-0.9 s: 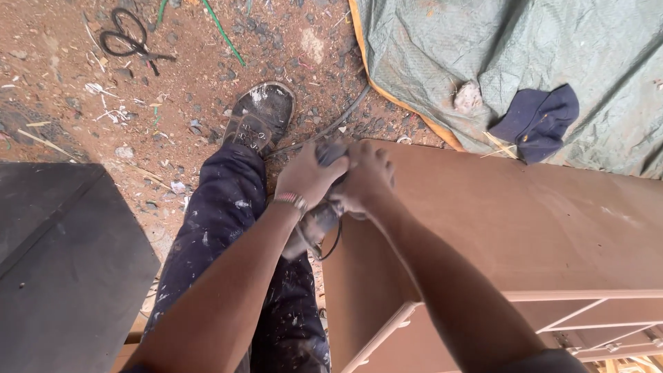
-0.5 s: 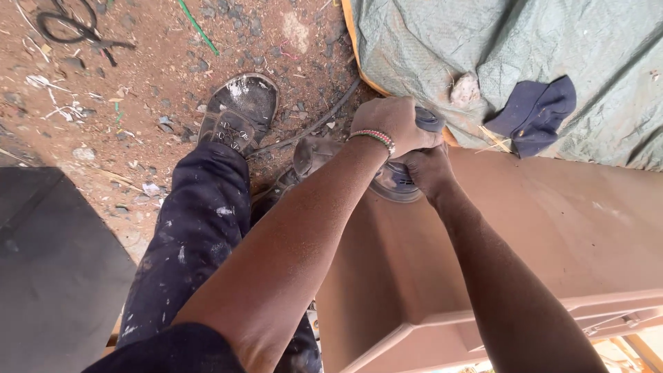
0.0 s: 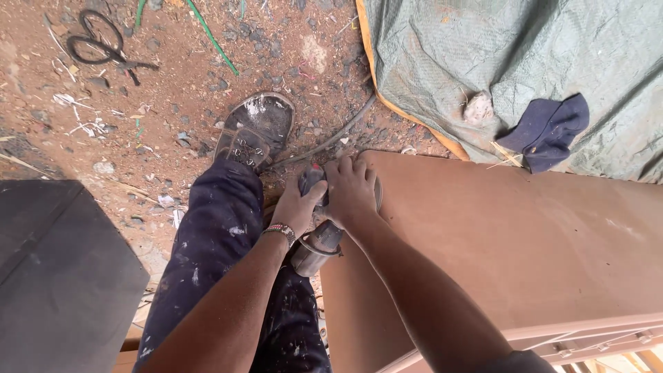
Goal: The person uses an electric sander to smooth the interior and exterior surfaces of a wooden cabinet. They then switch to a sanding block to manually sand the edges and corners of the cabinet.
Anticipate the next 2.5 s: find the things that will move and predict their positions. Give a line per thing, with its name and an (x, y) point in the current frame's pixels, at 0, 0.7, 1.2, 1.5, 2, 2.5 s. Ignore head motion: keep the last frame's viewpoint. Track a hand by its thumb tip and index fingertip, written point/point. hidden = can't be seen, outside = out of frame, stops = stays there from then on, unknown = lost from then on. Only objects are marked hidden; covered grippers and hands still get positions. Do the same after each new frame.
blue and grey electric sander: (323, 207) (410, 174) (440, 282) outside outside outside
left hand: (326, 181)/(309, 185) (453, 153)/(416, 127) (502, 295)/(438, 233) outside/(482, 342) outside outside
right hand: (322, 197)/(329, 175) (379, 182)/(406, 144) (411, 286)/(437, 240) (378, 368)/(418, 315) outside outside

